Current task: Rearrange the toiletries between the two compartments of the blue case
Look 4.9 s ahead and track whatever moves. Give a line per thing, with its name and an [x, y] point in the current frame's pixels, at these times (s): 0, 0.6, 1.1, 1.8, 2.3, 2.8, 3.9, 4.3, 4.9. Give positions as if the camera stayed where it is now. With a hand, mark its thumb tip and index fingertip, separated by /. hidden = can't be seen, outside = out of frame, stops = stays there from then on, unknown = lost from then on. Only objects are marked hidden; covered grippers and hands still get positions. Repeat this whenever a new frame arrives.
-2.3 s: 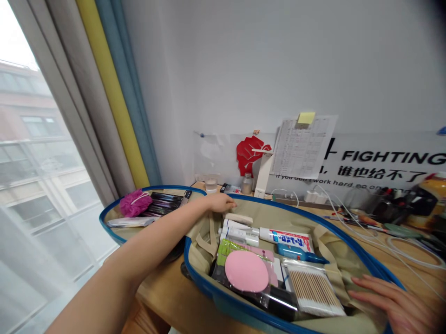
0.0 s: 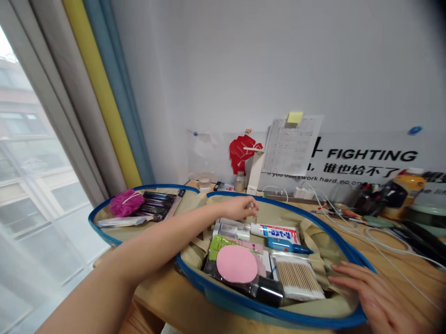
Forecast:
left hand: [253, 209]/[255, 208] [266, 237]/[267, 233] [265, 244]/[266, 239] [267, 249]/[266, 243] [274, 225]/[265, 233] [261, 217]/[263, 225] [261, 245]/[262, 244] [264, 230]/[261, 231] [262, 224]/[269, 224]

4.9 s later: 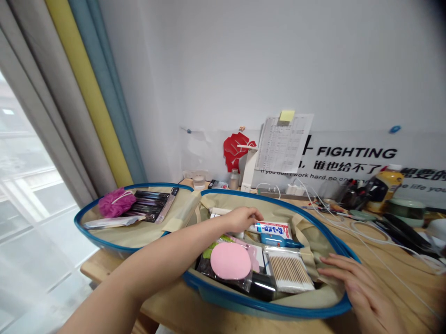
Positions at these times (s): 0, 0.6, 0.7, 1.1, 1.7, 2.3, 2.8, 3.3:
left hand: [255, 220]/[261, 220] [253, 241]/[261, 241] [255, 242]/[259, 241] [259, 234]/[257, 234] [258, 237]/[255, 237] [256, 239]/[256, 243] [253, 238]/[256, 243] [255, 234]/[258, 239]

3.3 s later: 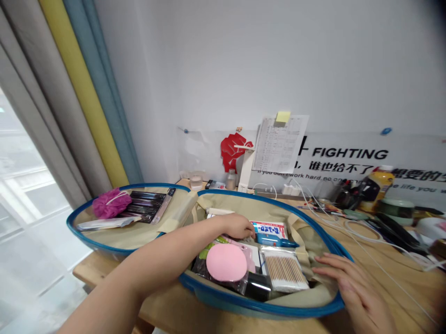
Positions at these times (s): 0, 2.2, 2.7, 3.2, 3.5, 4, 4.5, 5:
magenta mesh bath pouf: [111, 203] [111, 203] [116, 200] [119, 201] [125, 184] [273, 207] [297, 234] [289, 231]
left hand: [251, 234]/[254, 239] [142, 187]/[148, 184] [123, 210]/[113, 191] [125, 205]/[119, 191] [121, 183]/[120, 177] [260, 206]/[262, 196] [286, 249]/[297, 227] [233, 198]/[244, 195]

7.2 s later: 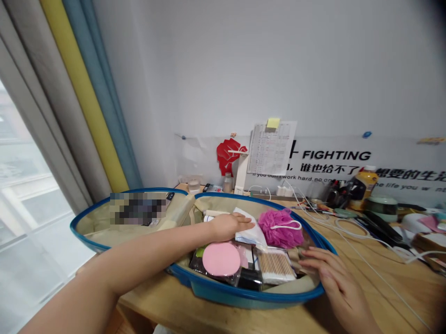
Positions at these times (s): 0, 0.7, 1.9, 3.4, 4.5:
pack of dark toothbrushes: [143, 210] [143, 210] [146, 201] [210, 234] [240, 228]
left hand: [238, 231]/[255, 226] [180, 179]/[187, 172] [130, 210]/[136, 202] [193, 219]/[209, 220] [117, 256]/[124, 246]

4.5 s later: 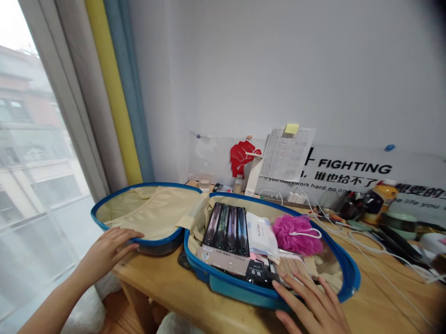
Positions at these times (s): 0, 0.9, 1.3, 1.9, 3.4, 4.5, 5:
flat white plastic packet: [261, 235] [261, 235] [261, 235] [261, 235] [261, 235] [261, 235] [266, 214]
pack of dark toothbrushes: [226, 237] [226, 237] [226, 237] [248, 220] [151, 216] stops
blue case with beige lining: [222, 241] [218, 234] [219, 234] [223, 236] [218, 228] [221, 234] [223, 235]
left hand: [137, 246]/[142, 237] [176, 275]/[180, 263] [166, 277]/[173, 258] [135, 272]/[143, 252] [138, 270]/[135, 252] stops

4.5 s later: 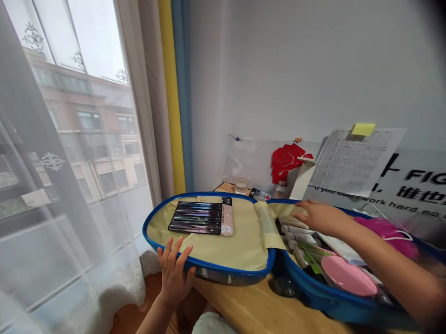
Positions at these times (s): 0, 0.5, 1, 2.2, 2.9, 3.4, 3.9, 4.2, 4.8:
magenta mesh bath pouf: [387, 237] [387, 237] [387, 237] [387, 237] [387, 237] [367, 237] [363, 235] [328, 187] [164, 212]
flat white plastic packet: [341, 247] [323, 231] [322, 209] [173, 240] [185, 237] stops
right hand: [291, 213]/[295, 206] [322, 231]/[327, 228] [321, 211]/[323, 206] [184, 249]/[181, 237] [258, 197]/[257, 192] [352, 226]/[365, 221] [359, 224]/[364, 222] [330, 189]/[335, 183] [169, 206]/[174, 201]

